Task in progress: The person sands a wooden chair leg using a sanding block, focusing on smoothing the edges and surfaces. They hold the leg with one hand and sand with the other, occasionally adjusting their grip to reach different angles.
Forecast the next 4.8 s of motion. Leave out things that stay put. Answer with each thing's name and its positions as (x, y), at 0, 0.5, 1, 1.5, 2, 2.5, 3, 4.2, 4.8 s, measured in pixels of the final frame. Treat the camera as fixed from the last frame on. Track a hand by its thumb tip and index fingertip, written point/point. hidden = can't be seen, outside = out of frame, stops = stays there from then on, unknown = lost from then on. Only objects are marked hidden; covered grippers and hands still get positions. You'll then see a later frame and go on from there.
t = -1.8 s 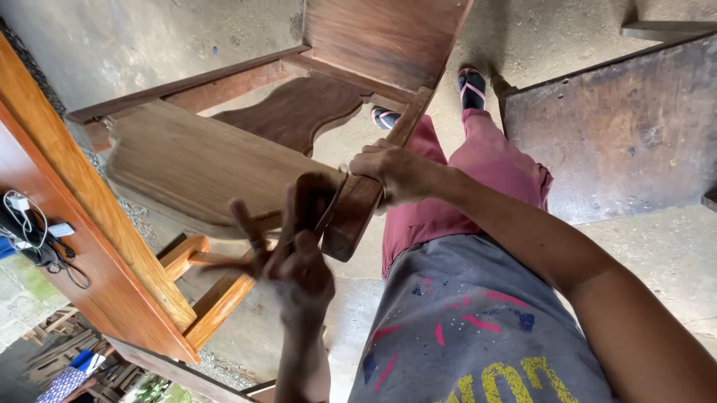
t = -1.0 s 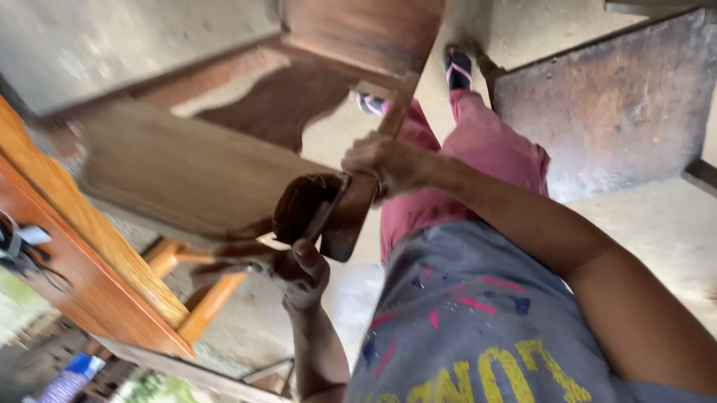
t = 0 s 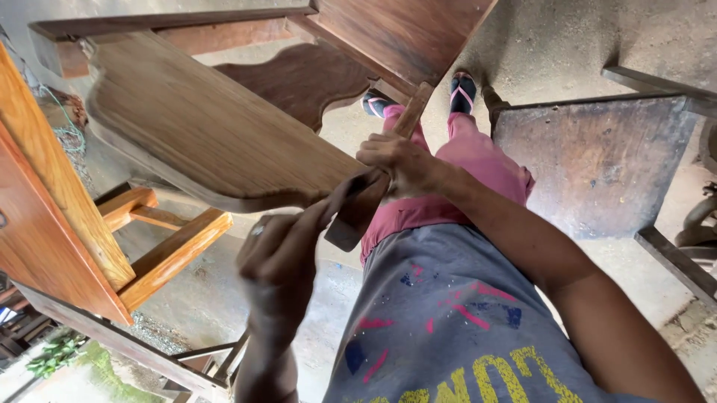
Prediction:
folded brown sandpaper: (350, 195) (350, 193) (369, 189) (343, 192) (335, 180) (316, 189) (338, 175) (347, 162) (338, 190)
left hand: (317, 212)/(327, 200) (311, 201)/(337, 193) (315, 197)/(348, 198) (308, 220)/(320, 213) (316, 204)/(317, 199) (287, 218)/(307, 192) (308, 197)/(326, 176) (322, 184)/(330, 178) (306, 204)/(315, 199)

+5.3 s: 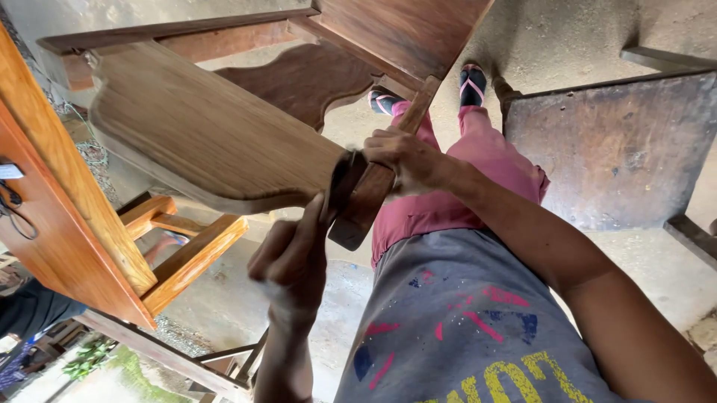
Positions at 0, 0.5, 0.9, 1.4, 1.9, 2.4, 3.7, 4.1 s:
wooden chair: (286, 95) (291, 94) (291, 94) (298, 95) (300, 90) (295, 92) (305, 85) (301, 85)
folded brown sandpaper: (342, 185) (302, 237) (340, 187) (333, 212) (340, 185) (301, 187) (314, 152) (309, 143)
left hand: (322, 207)/(322, 204) (259, 271)/(290, 250) (309, 213)/(317, 202) (308, 227)/(316, 228) (315, 216)/(325, 204) (282, 213)/(282, 211) (307, 193)/(300, 173) (317, 181)/(317, 183)
right hand: (378, 194)/(374, 172) (381, 194)/(374, 172) (378, 193)/(367, 172) (373, 181)/(383, 171) (369, 171)/(383, 169) (364, 184)/(377, 172) (375, 186)/(375, 173) (376, 187)/(381, 175)

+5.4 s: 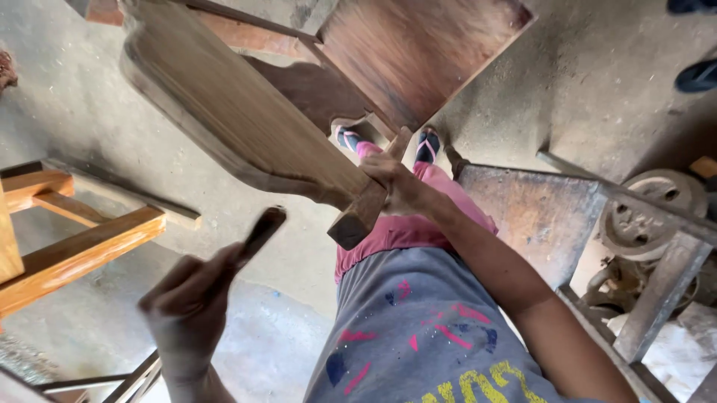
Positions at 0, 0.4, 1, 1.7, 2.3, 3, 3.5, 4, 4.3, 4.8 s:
wooden chair: (314, 95) (318, 91) (304, 88) (172, 27) (253, 20) (260, 24) (267, 32) (281, 36) stops
folded brown sandpaper: (260, 235) (323, 214) (80, 151) outside outside outside outside outside outside outside
left hand: (241, 253)/(242, 245) (278, 238)/(292, 222) (93, 168)/(102, 170) outside outside outside outside outside outside outside
right hand: (360, 201)/(366, 190) (354, 199)/(364, 188) (399, 186)/(392, 103) (231, 168)/(242, 118) (219, 159)/(221, 102) (210, 149)/(218, 105) (217, 153)/(215, 101) (219, 161)/(214, 102) (217, 159)/(214, 104) (217, 152)/(216, 100)

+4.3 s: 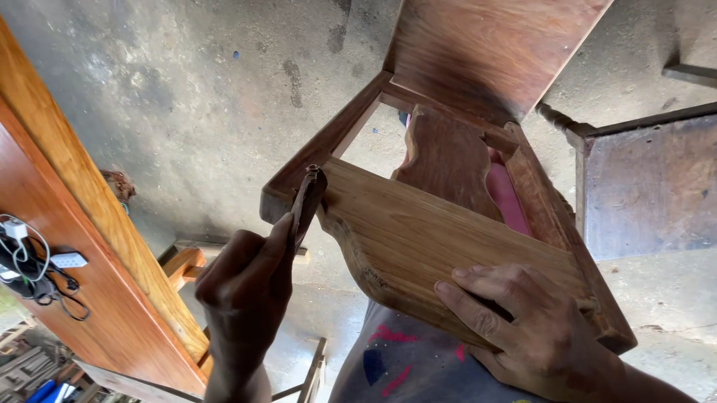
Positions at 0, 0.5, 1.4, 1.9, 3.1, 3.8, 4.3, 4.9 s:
wooden chair: (446, 168) (447, 173) (438, 174) (438, 172) (439, 179) (429, 188) (410, 178) (393, 196)
folded brown sandpaper: (308, 201) (334, 171) (319, 193) (321, 189) (193, 236) (321, 188) (323, 202) (345, 174)
left hand: (263, 214)/(313, 182) (289, 186)/(331, 174) (272, 210)/(314, 189) (291, 220)/(306, 202) (185, 252)/(189, 213) (284, 217)/(323, 181) (308, 222)/(324, 180) (334, 188)/(346, 169)
right hand: (454, 332)/(443, 290) (452, 326)/(445, 287) (449, 335)/(459, 302) (452, 335)/(463, 302) (458, 336)/(468, 308) (457, 339)/(468, 309) (471, 321)/(468, 291) (357, 220)/(350, 162)

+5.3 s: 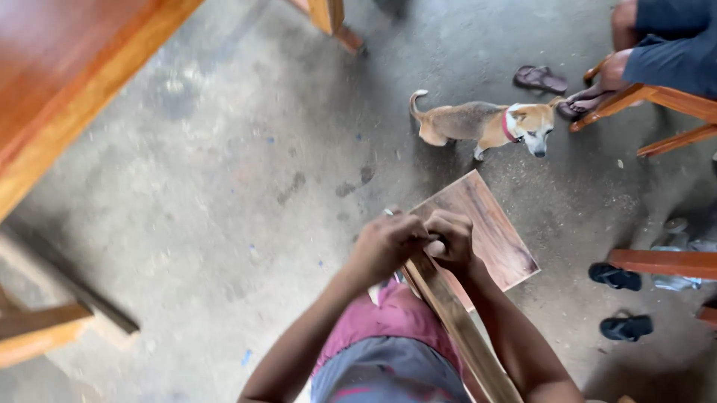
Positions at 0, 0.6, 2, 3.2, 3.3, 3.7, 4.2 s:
wooden chair: (465, 274) (442, 248) (407, 204) (457, 252) (458, 234) (465, 253) (457, 259)
folded brown sandpaper: (431, 241) (435, 249) (423, 239) (424, 229) (479, 205) (427, 232) (428, 248)
left hand: (422, 237)/(418, 237) (370, 198)/(419, 215) (363, 185)/(408, 201) (366, 194)/(391, 198) (369, 193)/(392, 197) (377, 193)/(392, 197) (367, 194)/(390, 200)
right hand: (430, 247)/(425, 239) (431, 244)/(450, 249) (412, 240)/(434, 237) (484, 195)/(464, 216) (510, 189)/(474, 205) (444, 218)/(435, 237) (439, 221)/(442, 249)

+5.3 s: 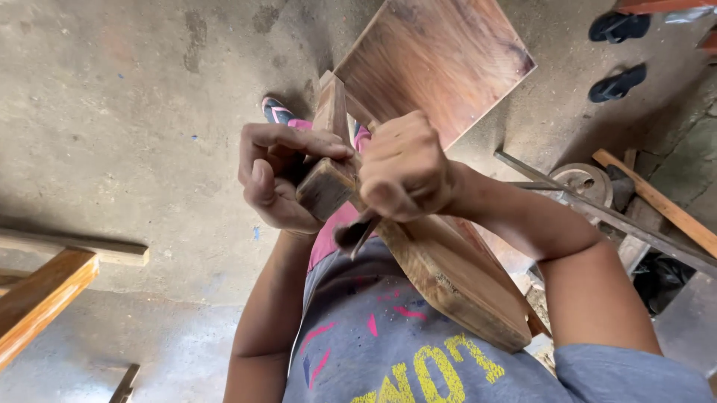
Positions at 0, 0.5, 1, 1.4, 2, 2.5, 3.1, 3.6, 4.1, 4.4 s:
wooden chair: (426, 218) (423, 223) (422, 229) (422, 219) (441, 220) (429, 191) (448, 206) stops
folded brown sandpaper: (357, 232) (353, 232) (343, 237) (362, 216) (361, 224) (410, 175) (379, 191) (378, 189) (384, 186) (370, 194)
left hand: (252, 162)/(299, 139) (255, 159)/(298, 140) (266, 160)/(304, 144) (271, 159)/(304, 143) (271, 160)/(301, 145) (268, 164)/(300, 147) stops
right hand: (378, 180)/(395, 190) (366, 185)/(395, 191) (339, 217)/(391, 197) (349, 207)/(400, 192) (378, 195)/(404, 192) (433, 135)/(441, 162) (387, 154)/(409, 174) (385, 157)/(392, 180) (395, 155)/(388, 179) (388, 143)/(384, 177)

